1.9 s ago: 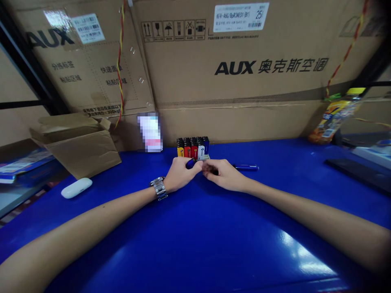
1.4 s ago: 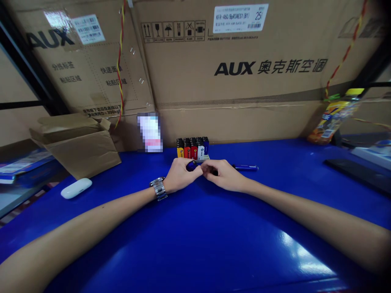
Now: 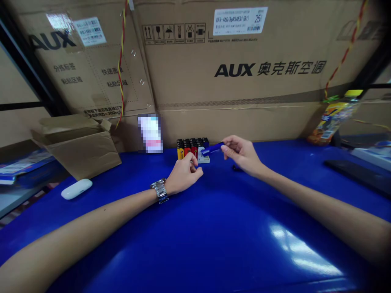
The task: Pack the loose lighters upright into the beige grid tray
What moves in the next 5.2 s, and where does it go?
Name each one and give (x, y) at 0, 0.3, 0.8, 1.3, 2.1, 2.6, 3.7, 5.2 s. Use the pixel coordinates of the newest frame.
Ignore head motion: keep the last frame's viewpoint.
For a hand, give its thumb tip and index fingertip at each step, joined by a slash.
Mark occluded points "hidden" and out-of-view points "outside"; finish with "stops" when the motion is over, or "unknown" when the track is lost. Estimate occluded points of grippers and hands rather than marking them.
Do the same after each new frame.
blue lighter: (238, 168) (238, 168) (238, 168) (235, 167) (231, 165) (195, 160) (190, 165) (193, 166)
left hand: (201, 170)/(198, 166) (202, 170)/(195, 173) (204, 170)/(195, 175) (204, 171)/(197, 175) (206, 168)/(195, 177) (199, 160)/(195, 167) (199, 166)/(185, 173) (199, 168)/(187, 174)
right hand: (220, 148)/(222, 146) (218, 148)/(219, 146) (217, 149)/(212, 142) (214, 159)/(206, 142) (235, 170)/(236, 168) (198, 171)/(200, 165) (203, 171)/(200, 170) (203, 171)/(200, 171)

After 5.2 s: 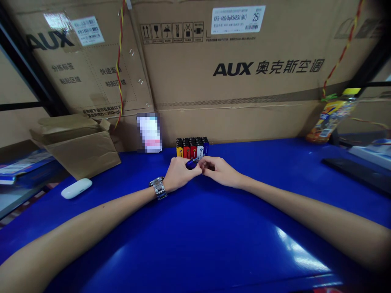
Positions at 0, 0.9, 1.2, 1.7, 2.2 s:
blue lighter: (192, 164) (212, 145) (209, 150) stops
left hand: (198, 167)/(186, 173) (201, 165)/(196, 157) (199, 164)/(197, 168) stops
right hand: (202, 170)/(199, 170) (219, 143)/(219, 144) (216, 148)/(215, 146) (212, 157)/(208, 149) (205, 171)/(202, 171)

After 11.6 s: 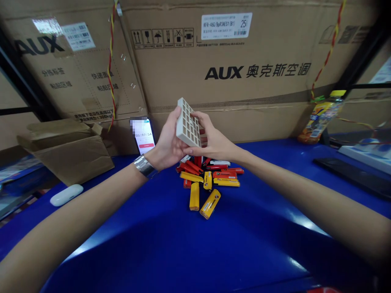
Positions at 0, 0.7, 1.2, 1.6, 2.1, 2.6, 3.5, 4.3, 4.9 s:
beige grid tray: (188, 125) (166, 165) (178, 165) (190, 164) (185, 166) (184, 166) (182, 163) (184, 167) (183, 168)
red lighter: hidden hidden hidden (200, 175) (200, 175) (200, 173) (195, 167) (177, 165) (170, 174)
bunch of assorted coloured lighters: (207, 173) (204, 171) (213, 168) (221, 164) (218, 168) stops
left hand: (183, 105)/(201, 118) (167, 172)/(168, 158) (177, 172)/(180, 160) (190, 170)/(188, 155) (178, 173)/(178, 160) (178, 173)/(177, 160) (174, 174)/(178, 173) (185, 169)/(182, 168) (177, 158)/(169, 178)
right hand: (186, 153)/(189, 114) (207, 166)/(199, 162) (180, 218)/(171, 176) (198, 189)/(196, 162) (205, 177)/(198, 176) (203, 176)/(198, 174) (200, 168)/(192, 164) (193, 178)/(186, 166) (194, 178)/(195, 178)

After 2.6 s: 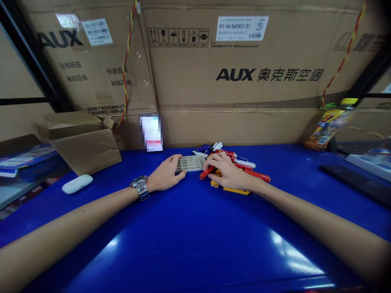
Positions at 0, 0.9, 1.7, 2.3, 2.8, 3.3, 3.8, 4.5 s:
beige grid tray: (191, 164) (190, 161) (192, 165) (191, 165) (190, 165) (191, 165) (187, 170) (187, 171)
red lighter: (207, 172) (204, 165) (186, 162) (179, 170) (176, 162) (175, 160) (171, 153) (173, 157)
left hand: (186, 170)/(185, 157) (181, 170)/(185, 170) (193, 166)/(190, 165) (187, 155)/(177, 173) (190, 162)/(178, 173) (184, 154)/(181, 169) (174, 150)/(177, 149) (174, 158)/(177, 160)
right hand: (210, 174)/(205, 172) (208, 166)/(200, 162) (201, 175)/(194, 164) (202, 175)/(202, 176) (202, 178)/(201, 175) (203, 179)/(202, 176) (205, 179)/(207, 179) (205, 179)/(206, 180)

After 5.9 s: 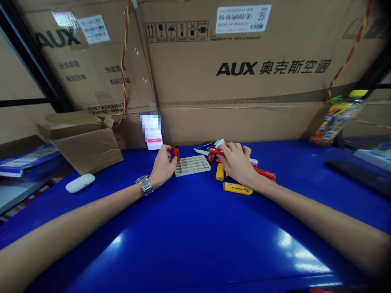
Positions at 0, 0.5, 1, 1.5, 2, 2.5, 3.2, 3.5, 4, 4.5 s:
red lighter: (216, 151) (203, 166) (188, 162) (180, 168) (180, 166) (169, 152) (175, 156) stops
left hand: (175, 157)/(173, 150) (199, 176)/(199, 162) (186, 165)/(190, 160) (189, 166)/(180, 174) (188, 165)/(180, 171) (175, 148)/(175, 150) (177, 152)/(180, 145) (179, 155)/(180, 145) (178, 159)/(179, 145) (178, 160)/(180, 145)
right hand: (222, 154)/(217, 151) (203, 168)/(203, 165) (207, 165)/(202, 156) (207, 170)/(201, 165) (207, 173)/(201, 167) (208, 172)/(204, 171) (209, 173)/(203, 171) (208, 173)/(204, 171) (230, 153)/(226, 155) (221, 163)/(226, 161)

